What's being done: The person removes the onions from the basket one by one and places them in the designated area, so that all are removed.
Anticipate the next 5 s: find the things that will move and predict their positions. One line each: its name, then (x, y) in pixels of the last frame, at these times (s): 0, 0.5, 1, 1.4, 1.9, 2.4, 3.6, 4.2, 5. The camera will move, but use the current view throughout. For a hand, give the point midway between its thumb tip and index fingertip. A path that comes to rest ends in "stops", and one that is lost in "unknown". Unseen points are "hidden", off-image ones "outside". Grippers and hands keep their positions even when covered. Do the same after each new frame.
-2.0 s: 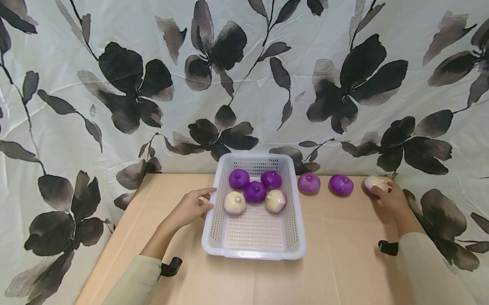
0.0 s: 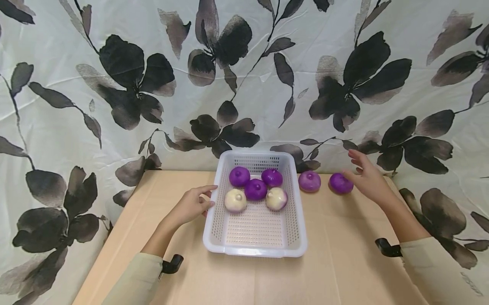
white onion with purple base: (277, 199) (277, 199) (277, 199) (275, 199) (275, 201) (274, 206) (270, 218) (272, 212) (286, 185)
right hand: (345, 159) (306, 170) (277, 181) (268, 196) (268, 201) (270, 207) (264, 225) (266, 219) (277, 188)

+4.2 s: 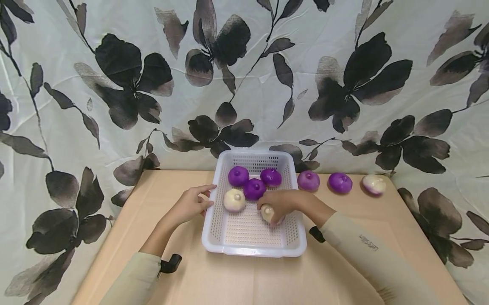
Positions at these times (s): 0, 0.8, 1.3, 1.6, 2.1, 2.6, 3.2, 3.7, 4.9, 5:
white onion with purple base: (270, 213) (284, 186) (307, 183) (315, 192) (315, 204) stops
right hand: (264, 220) (275, 189) (301, 182) (310, 191) (312, 200) (314, 201) (313, 201) (312, 202) (314, 183) (310, 180)

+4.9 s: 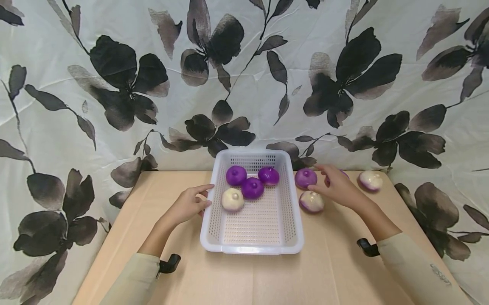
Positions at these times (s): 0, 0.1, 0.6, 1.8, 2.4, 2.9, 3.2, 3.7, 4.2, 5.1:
right hand: (310, 177) (306, 174) (279, 167) (228, 187) (224, 198) (226, 203) (226, 204) (225, 208) stops

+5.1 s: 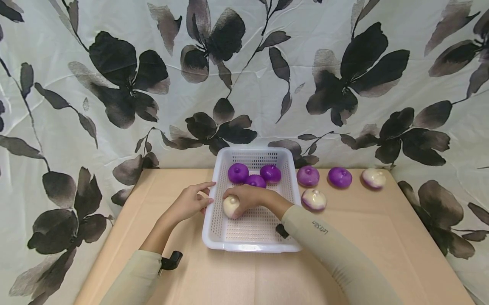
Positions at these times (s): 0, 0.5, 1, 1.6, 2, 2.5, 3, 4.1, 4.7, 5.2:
white onion with purple base: (232, 207) (235, 204) (243, 198) (283, 189) (311, 188) (341, 188) (350, 195) (346, 201) stops
right hand: (226, 209) (229, 207) (237, 201) (276, 189) (305, 187) (334, 187) (345, 192) (345, 198) stops

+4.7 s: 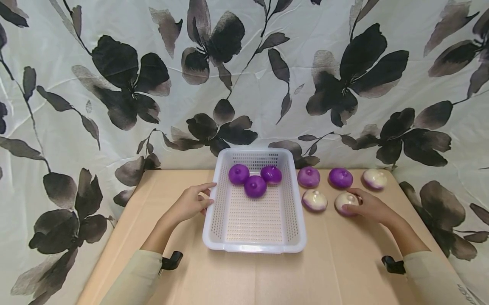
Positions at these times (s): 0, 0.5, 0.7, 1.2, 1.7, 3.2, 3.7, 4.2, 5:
purple onion: (255, 186) (255, 186) (255, 186) (255, 186) (255, 186) (254, 188) (253, 189) (253, 191) (248, 196)
right hand: (345, 200) (347, 199) (351, 193) (337, 176) (308, 174) (244, 181) (246, 185) (248, 190) (243, 197)

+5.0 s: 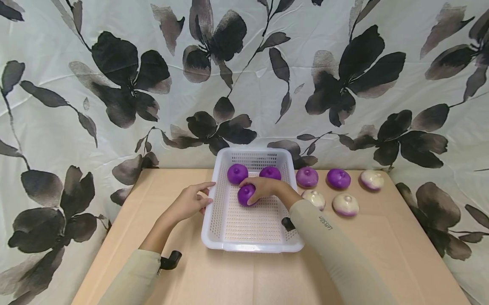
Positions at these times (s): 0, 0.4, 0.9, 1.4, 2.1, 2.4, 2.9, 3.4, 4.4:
purple onion: (248, 195) (247, 193) (251, 184) (258, 173) (299, 169) (320, 173) (353, 187) (374, 195) (384, 204)
right hand: (242, 196) (242, 195) (245, 185) (253, 172) (295, 167) (317, 171) (351, 184) (374, 192) (389, 200)

